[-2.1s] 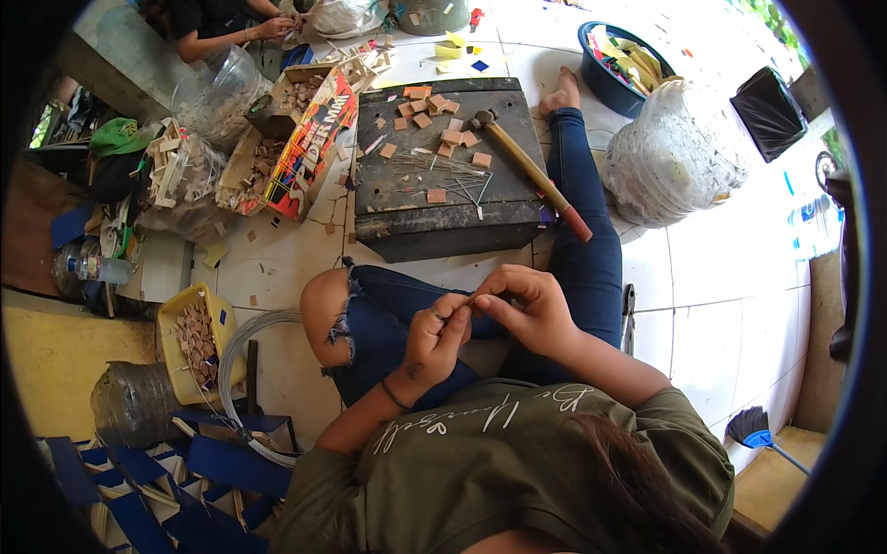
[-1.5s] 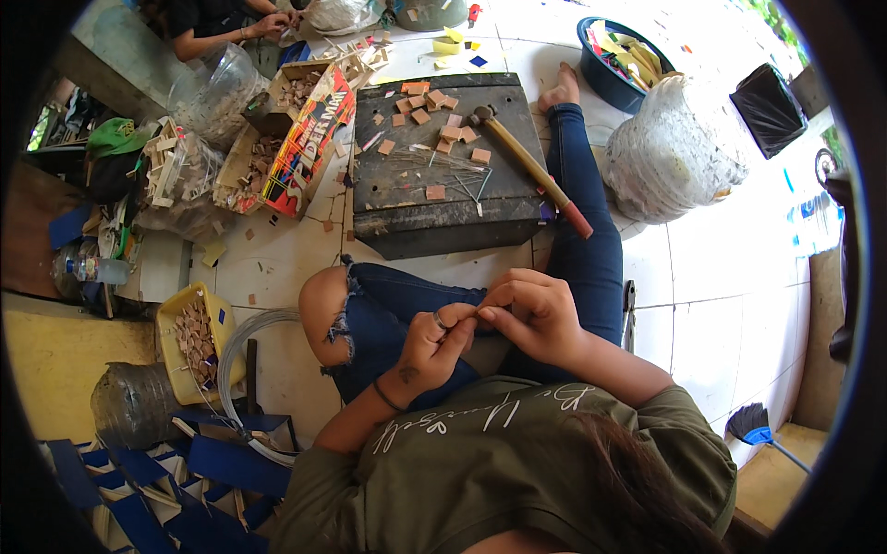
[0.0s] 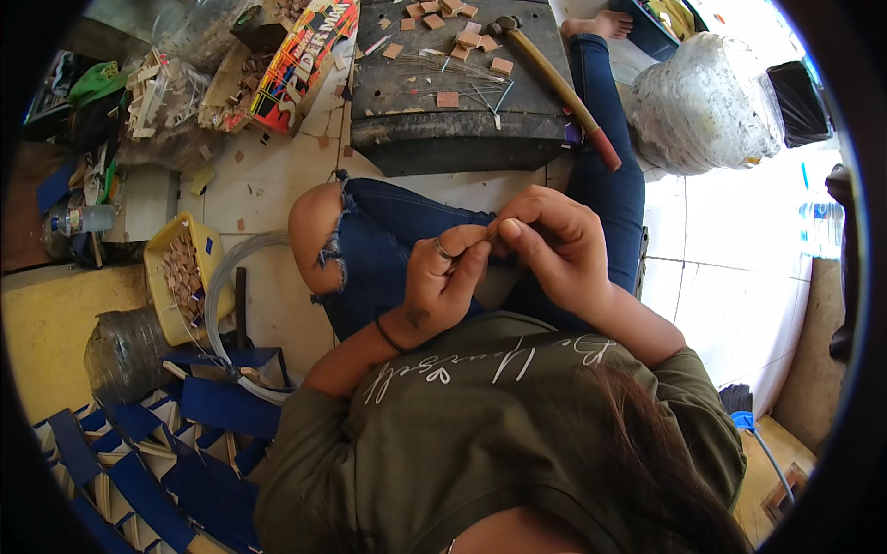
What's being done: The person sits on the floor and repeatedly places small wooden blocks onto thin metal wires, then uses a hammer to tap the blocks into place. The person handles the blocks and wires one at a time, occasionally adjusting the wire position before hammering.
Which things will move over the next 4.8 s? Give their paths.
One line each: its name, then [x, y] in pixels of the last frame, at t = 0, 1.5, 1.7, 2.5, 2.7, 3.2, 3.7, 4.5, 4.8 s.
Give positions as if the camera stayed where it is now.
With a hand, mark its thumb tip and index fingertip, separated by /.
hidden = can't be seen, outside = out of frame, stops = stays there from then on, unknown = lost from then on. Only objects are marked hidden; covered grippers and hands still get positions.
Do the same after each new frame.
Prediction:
hammer with wooden handle: [559, 90] [509, 148] [514, 148] [508, 168] [507, 157] [509, 166] [515, 158] [542, 64] [542, 64]
thin metal wire: [491, 235] [458, 134] [457, 135] [458, 143] [459, 140] [458, 143] [460, 136] [488, 143] [499, 117]
left hand: [486, 244]/[497, 238] [458, 154]/[473, 164] [460, 155]/[474, 165] [460, 153]/[475, 167] [461, 153]/[476, 166] [459, 151]/[476, 163] [460, 152]/[477, 164] [482, 165]/[497, 176] [449, 148]/[478, 136]
right hand: [501, 228]/[497, 232] [553, 215]/[542, 162] [553, 218]/[543, 164] [556, 230]/[541, 179] [552, 221]/[539, 168] [556, 228]/[543, 178] [563, 214]/[551, 166] [489, 144]/[485, 137] [502, 112]/[493, 109]

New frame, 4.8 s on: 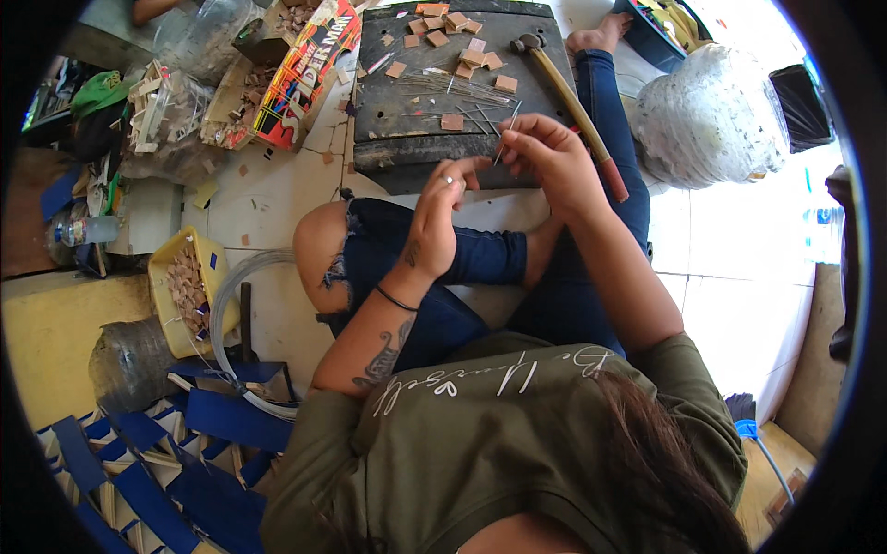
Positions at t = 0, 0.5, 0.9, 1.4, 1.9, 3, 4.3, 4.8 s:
hammer with wooden handle: [571, 107] [571, 107] [571, 107] [571, 107] [571, 107] [567, 138] [539, 81] [539, 81]
thin metal wire: [504, 138] [497, 121] [483, 132] [480, 135] hidden hidden [535, 159] [578, 155]
small square wooden block: hidden [475, 141] [476, 141] [479, 140] [477, 130] [476, 143] [506, 147] hidden
left hand: [454, 173]/[484, 158] [481, 147]/[473, 138] [481, 148]/[472, 139] [480, 149]/[471, 138] [479, 133]/[472, 130] [470, 130]/[465, 133] [513, 155]/[504, 150] [513, 93]/[510, 83]
right hand: [507, 134]/[498, 131] [503, 121]/[507, 112] [488, 127]/[490, 119] [485, 130]/[486, 120] [502, 120]/[506, 92] [605, 205]/[597, 163] [552, 155]/[544, 151] [587, 150]/[585, 146]

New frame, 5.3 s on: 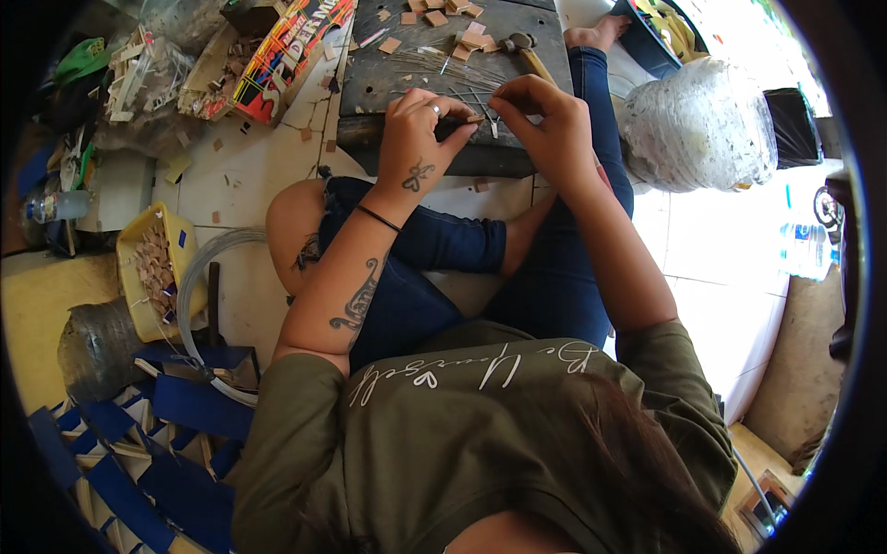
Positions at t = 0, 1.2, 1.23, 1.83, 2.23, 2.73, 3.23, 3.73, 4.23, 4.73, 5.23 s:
hammer with wooden handle: [542, 72] [542, 72] [542, 72] [561, 106] [576, 121] [564, 147] [568, 145] [570, 137] [576, 127] [560, 86] [571, 104]
thin metal wire: [486, 112] [482, 111] [481, 111] hidden hidden hidden hidden hidden hidden [284, 128] hidden
small square wooden block: [474, 120] [478, 118] [477, 118] [485, 106] [484, 105] [484, 106] [483, 105] [483, 106] [482, 109] [315, 120] hidden
left hand: [472, 129]/[466, 116] [474, 126]/[470, 116] [473, 126]/[470, 116] [487, 110]/[480, 110] [483, 108]/[477, 111] [483, 107]/[477, 111] [484, 108]/[476, 110] [484, 108]/[477, 110] [484, 111]/[477, 114] [299, 118]/[296, 115] [115, 255]/[103, 264]
right hand: [494, 105]/[500, 96] [489, 105]/[493, 95] [488, 104]/[491, 94] [556, 115]/[572, 85] [594, 175]/[592, 135] [603, 224]/[596, 164] [600, 224]/[594, 169] [598, 219]/[591, 163] [601, 194]/[601, 141] [569, 121]/[572, 87] [475, 76]/[481, 69]

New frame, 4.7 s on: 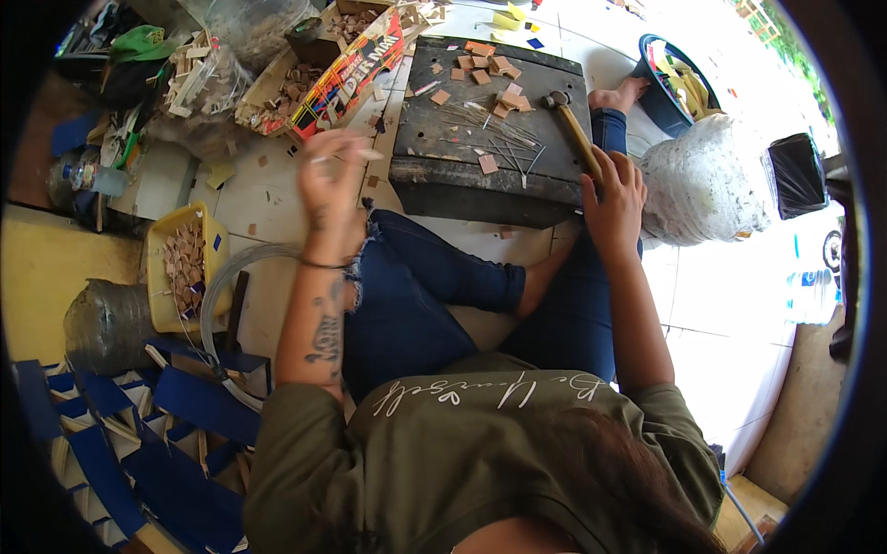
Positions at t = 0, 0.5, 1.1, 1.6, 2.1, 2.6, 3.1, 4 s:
hammer with wooden handle: [582, 145] [590, 161] stops
thin metal wire: hidden hidden hidden [525, 141] [488, 159] [481, 158] stops
small square wooden block: hidden hidden [505, 95] [491, 143] [475, 167] [475, 166] stops
left hand: [354, 150]/[351, 147] [146, 241]/[131, 247] [508, 102]/[512, 83] [488, 150]/[487, 139] [472, 174]/[469, 165] [475, 173]/[474, 165] [475, 171]/[474, 166] [483, 164]/[476, 163]
right hand: [588, 177]/[592, 147] [510, 132]/[515, 126] [559, 151]/[561, 148] [543, 146]/[538, 144] [494, 153]/[497, 149] [484, 154]/[490, 148] stops

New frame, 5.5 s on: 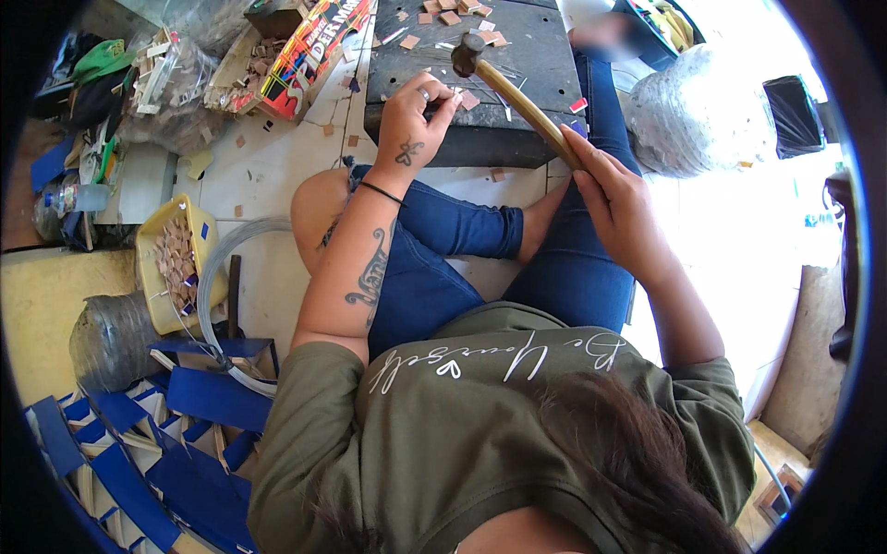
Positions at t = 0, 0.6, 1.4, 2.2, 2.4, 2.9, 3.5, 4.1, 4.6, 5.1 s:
hammer with wooden handle: [535, 119] [570, 87] [579, 100] [579, 100] [579, 100] [575, 95] [531, 94] [539, 89] [568, 89] [583, 103]
thin metal wire: [452, 94] [452, 127] [500, 135] hidden hidden hidden hidden hidden [457, 105] [505, 139]
small square wooden block: [457, 93] [468, 147] [501, 146] [447, 112] [437, 98] [453, 91] [453, 91] [453, 90] [460, 146] [507, 166]
left hand: [457, 95]/[450, 100] [470, 121]/[479, 130] [497, 147]/[495, 141] [450, 116]/[449, 109] [438, 99]/[434, 95] [451, 91]/[445, 92] [451, 93]/[447, 93] [449, 91]/[445, 94] [451, 115]/[474, 130] [503, 141]/[514, 164]
right hand: [582, 173]/[570, 120] [575, 118]/[581, 88] [506, 123]/[502, 138] [475, 97]/[483, 87] [471, 130]/[471, 101] [590, 134]/[596, 103] [581, 166]/[567, 112] [586, 159]/[577, 109] [583, 124]/[588, 94] [508, 132]/[513, 136]

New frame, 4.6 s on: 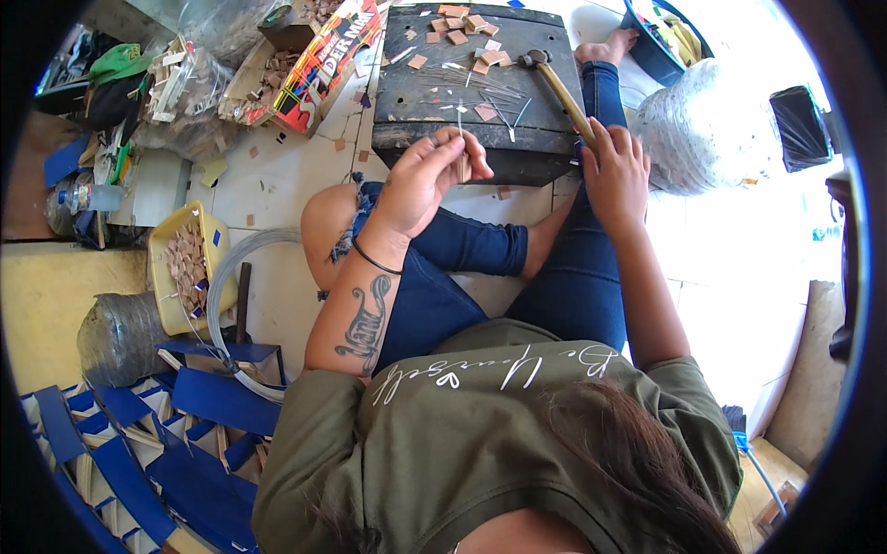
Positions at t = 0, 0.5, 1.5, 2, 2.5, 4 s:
hammer with wooden handle: [571, 109] [584, 125] [584, 125] [584, 125] [574, 115] [526, 135]
thin metal wire: [460, 127] [506, 161] [494, 115] [470, 114] [453, 111] [455, 112]
small square wooden block: [463, 168] [508, 188] [480, 140] [465, 127] [460, 111] [460, 112]
left hand: [455, 137]/[477, 152] [504, 163]/[516, 186] [479, 144]/[479, 132] [468, 130]/[462, 124] [461, 112]/[453, 115] [462, 110]/[453, 115]
right hand: [586, 144]/[591, 113] [510, 154]/[514, 157] [499, 106]/[503, 102] [475, 106]/[481, 101] [575, 156]/[593, 116] [591, 200]/[571, 145]

